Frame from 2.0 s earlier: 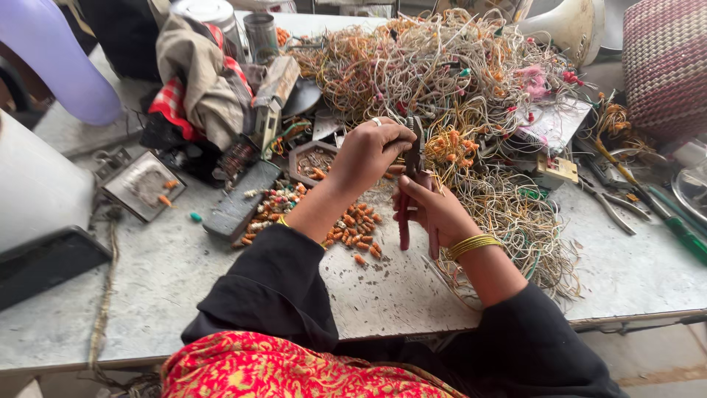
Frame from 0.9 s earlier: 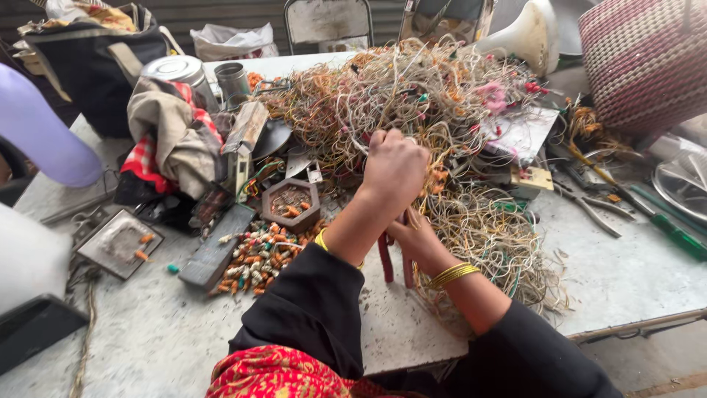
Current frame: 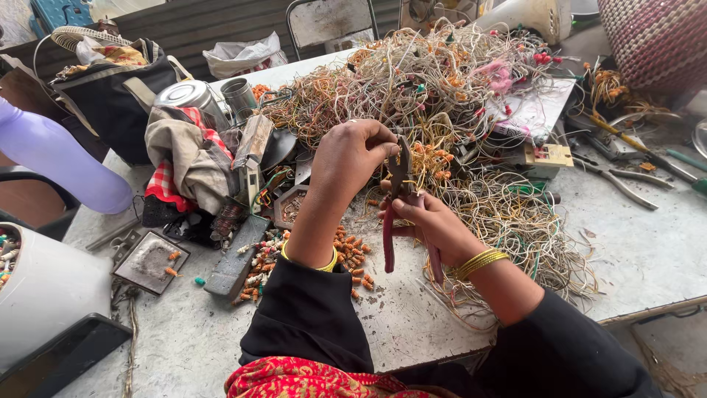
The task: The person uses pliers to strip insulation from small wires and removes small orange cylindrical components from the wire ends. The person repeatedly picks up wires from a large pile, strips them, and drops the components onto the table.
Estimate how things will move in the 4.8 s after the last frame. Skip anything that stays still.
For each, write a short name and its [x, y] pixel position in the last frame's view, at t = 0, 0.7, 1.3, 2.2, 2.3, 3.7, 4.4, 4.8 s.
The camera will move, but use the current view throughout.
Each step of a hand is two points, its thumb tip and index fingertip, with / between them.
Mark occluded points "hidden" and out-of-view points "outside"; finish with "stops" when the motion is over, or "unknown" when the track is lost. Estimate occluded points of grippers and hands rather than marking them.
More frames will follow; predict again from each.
red-handled pliers: [405, 197] [410, 197] [391, 211] [403, 201] [406, 200] [402, 197] stops
yellow wire bunch with orange components: [429, 164] [429, 169] [443, 187] [432, 158] [429, 156] [415, 163] [420, 164] [423, 163]
left hand: [395, 149]/[391, 142] [397, 164]/[399, 153] [368, 174]/[374, 159] [407, 153]/[407, 143] [395, 140]/[394, 134] [380, 172]/[375, 164] [381, 171]/[376, 167] [382, 178]/[378, 169]
right hand: [396, 201]/[383, 187] [401, 196]/[389, 199] [381, 223]/[374, 213] [393, 214]/[381, 192] [399, 203]/[389, 197] [394, 209]/[393, 185] [391, 215]/[386, 194] [393, 214]/[387, 191]

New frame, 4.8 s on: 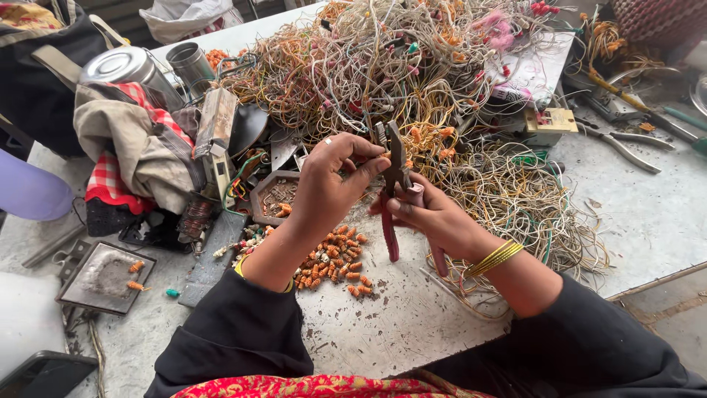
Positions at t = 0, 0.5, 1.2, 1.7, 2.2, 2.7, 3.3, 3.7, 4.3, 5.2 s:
red-handled pliers: [401, 186] [401, 192] [383, 227] [422, 210] [421, 187] [415, 197] [417, 249] [413, 239] [423, 190] [406, 186]
yellow wire bunch with orange components: [431, 144] [434, 147] [454, 164] [454, 164] [454, 164] [454, 164] [454, 164] [459, 174] [452, 136] [433, 127]
left hand: [383, 164]/[378, 154] [386, 169]/[381, 159] [359, 177]/[373, 166] [345, 236]/[345, 196] outside outside [434, 145]/[455, 132] [452, 179]/[468, 169] [421, 126]/[424, 114] [405, 113]/[406, 100]
right hand: [395, 204]/[384, 176] [379, 210]/[373, 205] [373, 249]/[352, 211] [407, 233]/[385, 218] [407, 197]/[390, 186] [402, 210]/[384, 198] [397, 278]/[391, 226] [394, 266]/[373, 242] [409, 195]/[388, 188] [399, 186]/[376, 178]

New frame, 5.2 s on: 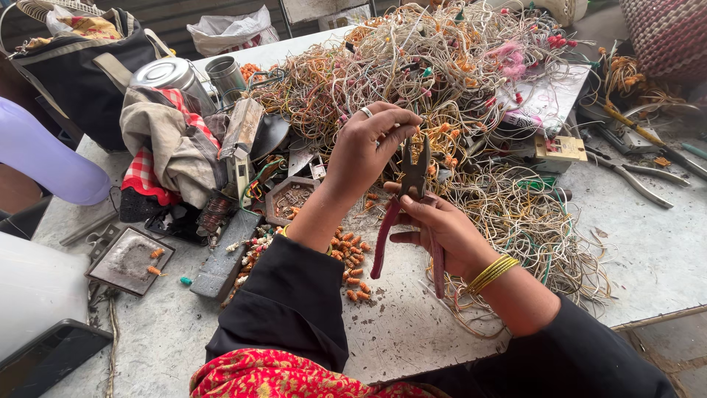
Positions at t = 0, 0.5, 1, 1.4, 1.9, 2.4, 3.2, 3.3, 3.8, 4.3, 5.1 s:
red-handled pliers: [412, 197] [419, 192] [424, 190] [428, 191] [420, 198] [409, 220] [426, 194] [424, 194] [421, 194] [412, 194] [425, 190]
yellow wire bunch with orange components: [441, 144] [450, 152] [452, 152] [455, 154] [461, 182] [461, 182] [458, 156] [455, 149] [444, 136] [448, 142] [466, 145]
left hand: [414, 128]/[416, 117] [412, 149]/[420, 139] [415, 156]/[422, 146] [422, 158]/[426, 145] [373, 173]/[374, 164] [440, 163]/[466, 148] [434, 149]/[435, 137] [421, 142]/[425, 131] [411, 123]/[413, 111] [413, 130]/[416, 119] [423, 150]/[429, 139]
right hand: [405, 196]/[385, 187] [415, 188]/[393, 180] [419, 188]/[402, 187] [419, 186]/[403, 189] [403, 201]/[399, 201] [396, 235]/[378, 231] [423, 186]/[396, 187] [421, 183]/[398, 189] [417, 191]/[393, 187] [406, 197]/[391, 183] [423, 178]/[403, 182]

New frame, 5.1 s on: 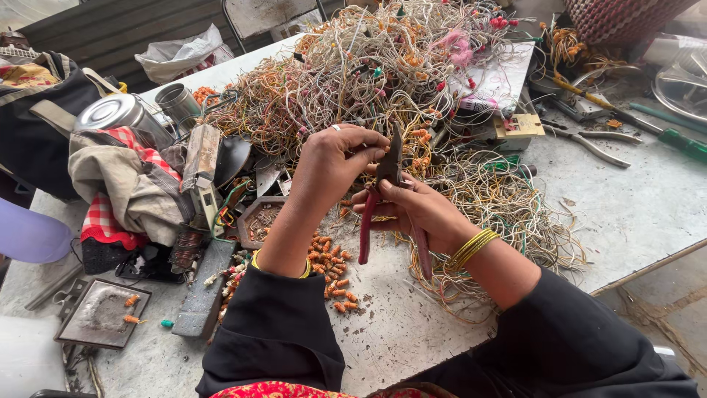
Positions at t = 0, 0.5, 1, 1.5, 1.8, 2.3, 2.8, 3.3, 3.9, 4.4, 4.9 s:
red-handled pliers: [389, 190] [391, 189] [400, 186] [379, 201] [396, 249] [396, 241] [369, 225] [368, 209] [385, 187] [390, 187] [395, 193]
yellow wire bunch with orange components: [416, 142] [420, 147] [425, 152] [436, 169] [436, 169] [471, 163] [422, 160] [413, 156] [437, 162] [435, 165] [434, 167]
left hand: [379, 151]/[383, 140] [379, 151]/[383, 139] [388, 152]/[390, 138] [313, 212]/[323, 196] [411, 174]/[431, 151] [463, 161]/[464, 154] [322, 121]/[319, 98] [328, 123]/[325, 105] [375, 158]/[375, 145] [378, 160]/[376, 148] [380, 161]/[380, 148]
right hand: [384, 180]/[367, 186] [386, 178]/[366, 180] [385, 177]/[374, 191] [362, 207]/[363, 212] [367, 207]/[365, 196] [377, 205]/[359, 192] [361, 237]/[340, 223] [364, 223]/[342, 203] [375, 197]/[366, 185] [379, 195]/[370, 181] [373, 193]/[379, 197]

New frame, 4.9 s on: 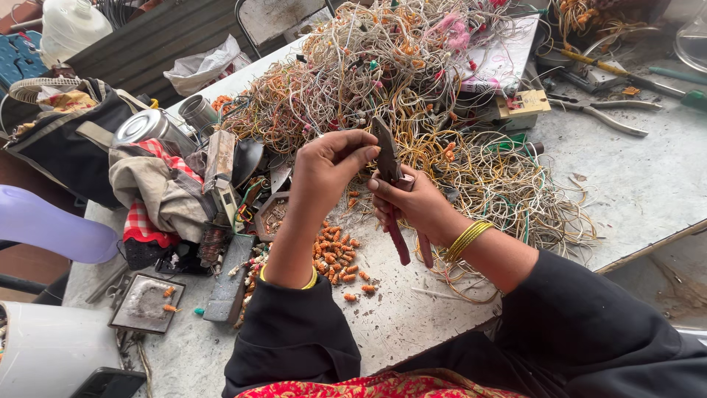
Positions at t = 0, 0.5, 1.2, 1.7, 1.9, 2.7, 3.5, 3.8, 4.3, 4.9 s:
red-handled pliers: [393, 181] [388, 186] [415, 238] [378, 189] [382, 185] [392, 181] [392, 181] [380, 196] [398, 237] [383, 211]
yellow wire bunch with orange components: [423, 153] [428, 156] [456, 147] [409, 139] [410, 142] [411, 145] [409, 144] [400, 154] [419, 140] [407, 154]
left hand: [373, 151]/[373, 139] [365, 185]/[367, 163] [449, 138]/[450, 135] [363, 107]/[361, 104] [357, 124]/[356, 120] [376, 150]/[376, 141] [367, 149]/[367, 140] [323, 198]/[326, 184] [433, 173]/[445, 152] [393, 135]/[386, 93]
right hand: [371, 183]/[378, 187] [376, 180]/[371, 187] [375, 185]/[360, 183] [363, 199]/[352, 190] [366, 195]/[355, 184] [378, 181]/[370, 175] [371, 183]/[379, 192] [364, 201]/[364, 204] [368, 197]/[362, 174] [362, 214]/[365, 207]

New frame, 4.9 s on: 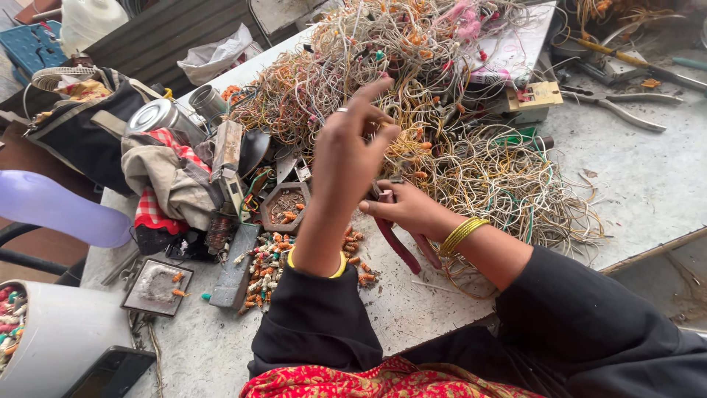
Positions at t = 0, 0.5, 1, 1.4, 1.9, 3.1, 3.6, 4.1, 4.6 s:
red-handled pliers: [384, 206] [370, 193] [381, 177] [390, 170] [397, 164] [388, 181] [416, 164] [436, 131] [407, 131]
yellow wire bunch with orange components: [409, 149] [395, 155] [409, 143] [414, 137] [419, 127] [416, 157] [398, 157] [398, 160] [384, 137]
left hand: [394, 130]/[387, 88] [337, 115]/[331, 90] [360, 126]/[356, 109] [374, 137]/[376, 121] [381, 137]/[382, 121] [328, 140]/[331, 129] [393, 157]/[399, 141] [406, 154]/[406, 140] [384, 126]/[387, 122]
right hand: [364, 208]/[368, 201] [360, 205]/[350, 196] [367, 183]/[356, 170] [377, 172]/[366, 163] [384, 164]/[381, 164] [376, 176]/[374, 185] [419, 134]/[392, 144] [425, 131]/[436, 102] [389, 150]/[402, 118]

